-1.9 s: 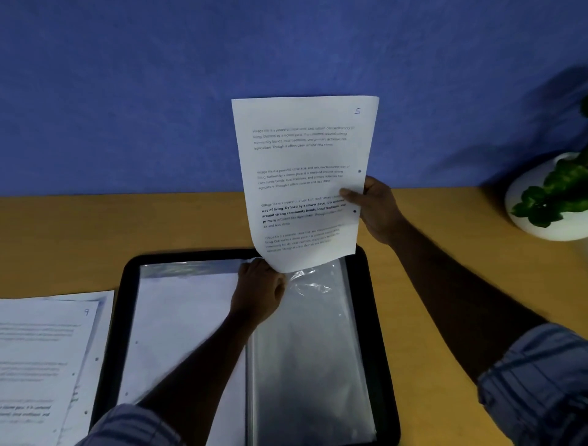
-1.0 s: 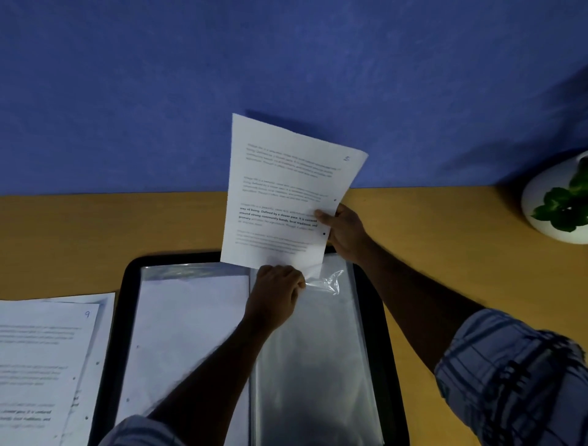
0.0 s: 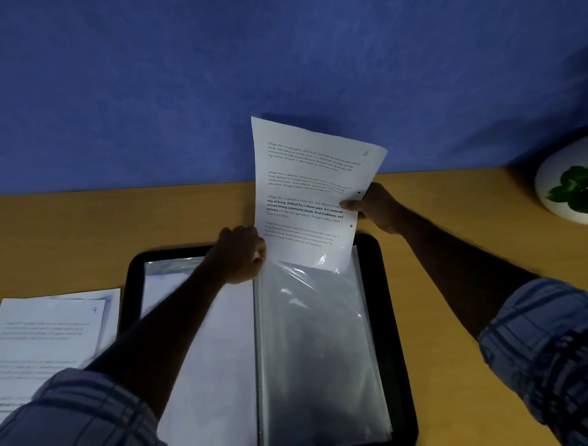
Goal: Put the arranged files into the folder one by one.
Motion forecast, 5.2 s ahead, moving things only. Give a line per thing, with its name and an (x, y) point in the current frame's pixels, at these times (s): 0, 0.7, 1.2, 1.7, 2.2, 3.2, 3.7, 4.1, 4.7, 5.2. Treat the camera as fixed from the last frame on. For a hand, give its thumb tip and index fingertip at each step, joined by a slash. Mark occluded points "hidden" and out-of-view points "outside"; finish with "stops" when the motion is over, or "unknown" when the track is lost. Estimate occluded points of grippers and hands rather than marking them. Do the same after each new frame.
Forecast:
printed sheet numbered 5: (310, 198) (311, 195) (298, 199) (302, 219) (296, 226) (305, 253) (305, 282) (307, 287) (311, 319) (318, 347)
left hand: (261, 255)/(261, 252) (259, 253)/(261, 253) (259, 252)/(253, 248) (259, 251)/(255, 248) (254, 222)/(246, 213) (352, 335)/(340, 295) (353, 333)/(341, 295) (357, 332)/(342, 295) (357, 335)/(343, 295) (357, 337)/(345, 295)
right hand: (339, 208)/(337, 191) (342, 206)/(336, 189) (324, 200)/(323, 187) (329, 219)/(324, 206) (326, 218)/(322, 207) (332, 228)/(328, 217) (341, 235)/(336, 223) (316, 213)/(315, 209) (320, 243)/(311, 241) (320, 256)/(312, 251)

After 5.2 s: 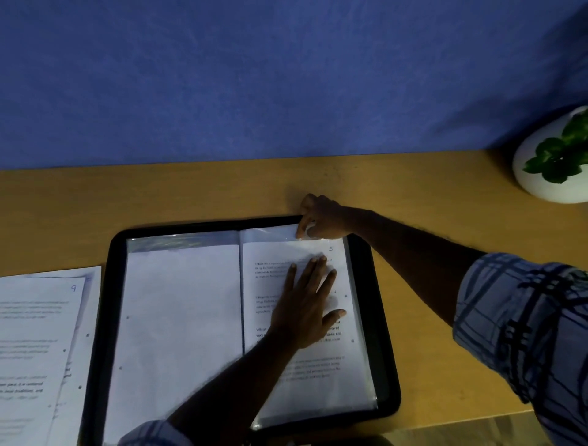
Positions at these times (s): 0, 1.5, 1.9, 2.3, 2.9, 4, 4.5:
printed sheet numbered 5: (305, 322) (299, 322) (300, 319) (278, 324) (210, 347) (196, 325) (196, 325)
clear plastic sleeve: (305, 320) (298, 322) (300, 319) (278, 322) (210, 344) (197, 320) (197, 320)
left hand: (343, 310)/(331, 271) (256, 365)/(257, 328) (290, 353)/(284, 329) (288, 338)/(292, 347) (165, 351)/(168, 356) (78, 349)/(80, 340) outside
right hand: (307, 233)/(300, 229) (352, 334)/(356, 331) (343, 348)/(355, 343) (281, 374)/(287, 364) (229, 413)/(240, 355) (190, 382)/(223, 344) (39, 402)/(96, 341)

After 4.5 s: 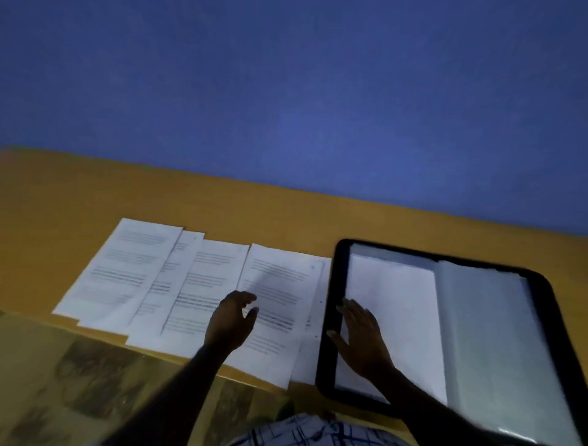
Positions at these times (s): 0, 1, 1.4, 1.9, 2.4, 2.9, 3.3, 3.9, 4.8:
printed sheet numbered 6: (119, 270) (119, 270) (118, 268) (148, 270) (240, 299) (327, 327) (380, 319) (399, 309) (518, 280)
left hand: (256, 310)/(254, 299) (150, 295)/(138, 282) (142, 287)/(140, 282) (135, 283)/(127, 277) (199, 289)/(206, 289) (291, 323)/(294, 314) (346, 310)/(346, 299) (368, 297)/(369, 289) (438, 277)/(442, 278)
right hand: (329, 326)/(338, 305) (161, 290)/(174, 282) (138, 282)/(148, 277) (176, 288)/(174, 284) (274, 326)/(279, 323) (371, 353)/(371, 345) (426, 342)/(425, 344) (497, 351)/(530, 344) (549, 290)/(541, 283)

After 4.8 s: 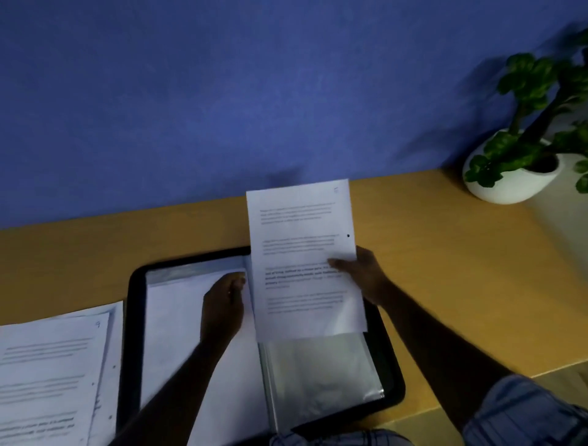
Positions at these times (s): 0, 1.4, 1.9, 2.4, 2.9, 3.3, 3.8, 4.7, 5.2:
printed sheet numbered 6: (303, 259) (256, 170) (289, 197) (290, 200) (288, 198) (284, 204) (282, 206) stops
clear plastic sleeve: (317, 345) (312, 322) stops
left hand: (236, 282)/(245, 278) (281, 275)/(282, 269) (287, 273)/(284, 251) (251, 241)/(248, 234) (258, 251)/(251, 237) (254, 252)/(241, 234) (260, 254)/(246, 237) (273, 265)/(264, 261) (267, 266)/(261, 265)
right hand: (325, 261)/(327, 251) (279, 193)/(278, 184) (306, 208)/(307, 197) (308, 207)/(305, 196) (307, 201)/(306, 194) (311, 225)/(310, 211) (321, 240)/(321, 215) (325, 248)/(316, 225) (310, 230)/(306, 218)

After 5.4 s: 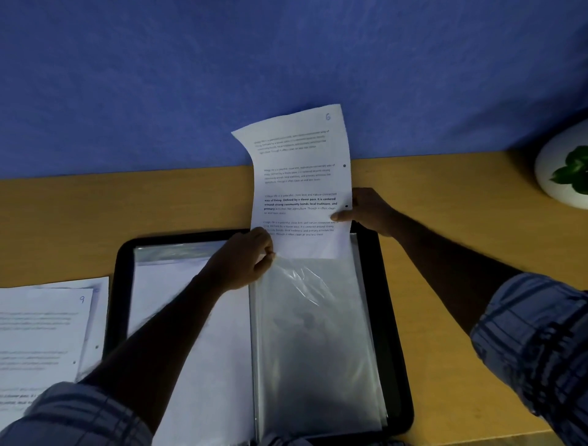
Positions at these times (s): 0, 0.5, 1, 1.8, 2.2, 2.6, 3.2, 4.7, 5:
printed sheet numbered 6: (300, 186) (300, 181) (302, 176) (307, 187) (310, 188) (304, 189) (294, 199) (303, 218) (300, 222)
left hand: (274, 256)/(268, 251) (278, 262)/(272, 255) (250, 245)/(262, 235) (264, 237)/(271, 225) (264, 237)/(266, 224) (260, 240)/(261, 226) (262, 237)/(265, 232) (354, 355)/(348, 311) (350, 343)/(339, 298)
right hand: (333, 221)/(331, 202) (332, 221)/(329, 200) (333, 216)/(328, 194) (332, 228)/(327, 204) (334, 234)/(331, 202) (338, 231)/(332, 206) (325, 236)/(318, 208) (338, 219)/(331, 202) (331, 194)/(330, 185)

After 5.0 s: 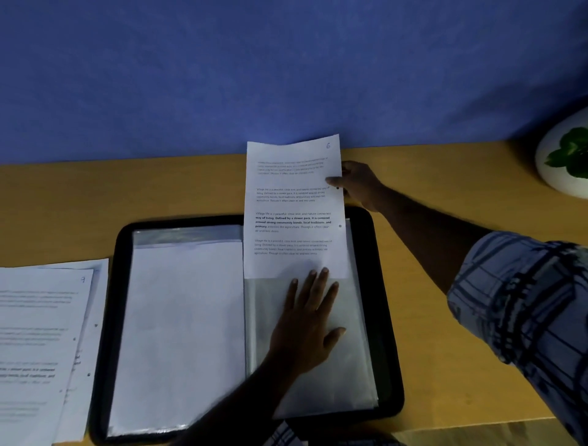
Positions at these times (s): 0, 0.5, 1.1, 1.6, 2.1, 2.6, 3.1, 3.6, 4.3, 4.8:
printed sheet numbered 6: (295, 208) (294, 229) (296, 241) (299, 272) (297, 272) (304, 305) (305, 325) (303, 327) (294, 331) (214, 342)
clear plastic sleeve: (306, 313) (306, 313) (306, 313) (306, 313) (306, 313) (306, 313) (306, 313) (306, 313) (302, 317) (230, 322)
left hand: (342, 327)/(332, 284) (322, 307)/(305, 269) (322, 306)/(307, 267) (321, 308)/(307, 268) (320, 308)/(307, 267) (320, 309)/(309, 269) (321, 308)/(309, 267) (282, 308)/(273, 278) (237, 343)/(233, 316) (221, 326)/(218, 343)
right hand: (327, 181)/(326, 173) (330, 206)/(326, 192) (305, 175)/(302, 172) (312, 205)/(306, 202) (296, 203)/(291, 199) (303, 229)/(299, 227) (297, 238)/(301, 233) (344, 259)/(358, 260) (349, 318)/(354, 310) (194, 378)/(217, 340)

